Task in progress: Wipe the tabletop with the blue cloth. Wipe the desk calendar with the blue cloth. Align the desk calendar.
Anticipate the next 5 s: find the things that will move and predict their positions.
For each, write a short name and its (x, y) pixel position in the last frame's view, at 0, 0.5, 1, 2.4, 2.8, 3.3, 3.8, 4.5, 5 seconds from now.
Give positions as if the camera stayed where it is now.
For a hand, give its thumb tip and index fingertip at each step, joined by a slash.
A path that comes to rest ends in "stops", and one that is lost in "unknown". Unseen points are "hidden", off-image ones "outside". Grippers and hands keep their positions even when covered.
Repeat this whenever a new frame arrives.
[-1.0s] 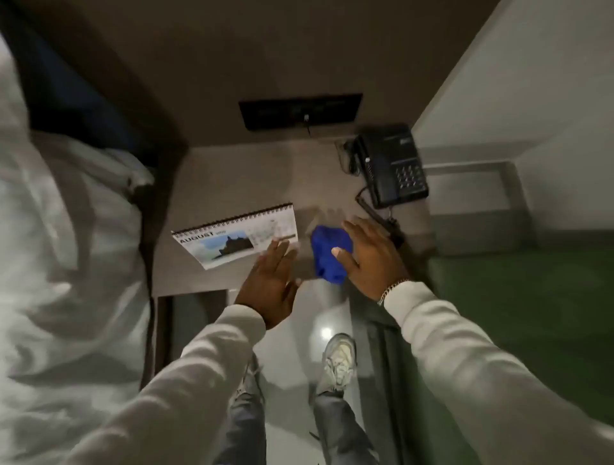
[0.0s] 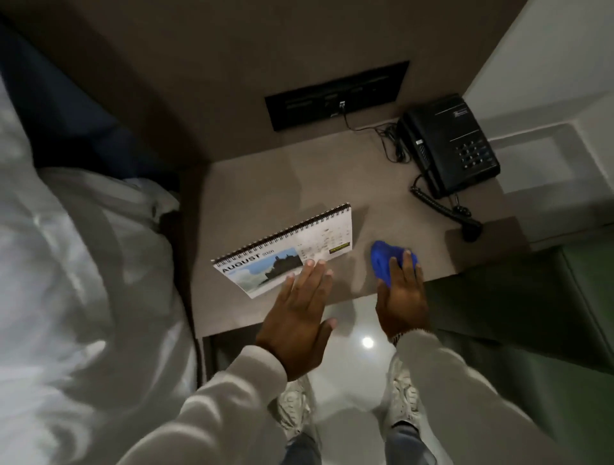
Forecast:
blue cloth: (391, 263) (339, 282) (315, 257) (321, 256) (290, 275) (363, 278) (410, 240) (409, 245) (409, 245)
spiral-bound desk calendar: (290, 252) (290, 252) (303, 256) (307, 252) (305, 248) (298, 259) (298, 259) (298, 259) (273, 252)
left hand: (335, 317)/(330, 271) (280, 255)/(295, 202) (287, 272)/(313, 220) (287, 278)/(317, 226) (286, 277)/(314, 224) (299, 274)/(315, 222) (377, 311)/(364, 272) (298, 317)/(282, 291) (208, 266)/(213, 248)
right hand: (383, 284)/(394, 263) (326, 290)/(354, 271) (292, 266)/(316, 249) (296, 260)/(326, 251) (270, 282)/(295, 265) (362, 284)/(365, 258) (397, 262)/(403, 229) (372, 240)/(402, 205) (350, 239)/(329, 207)

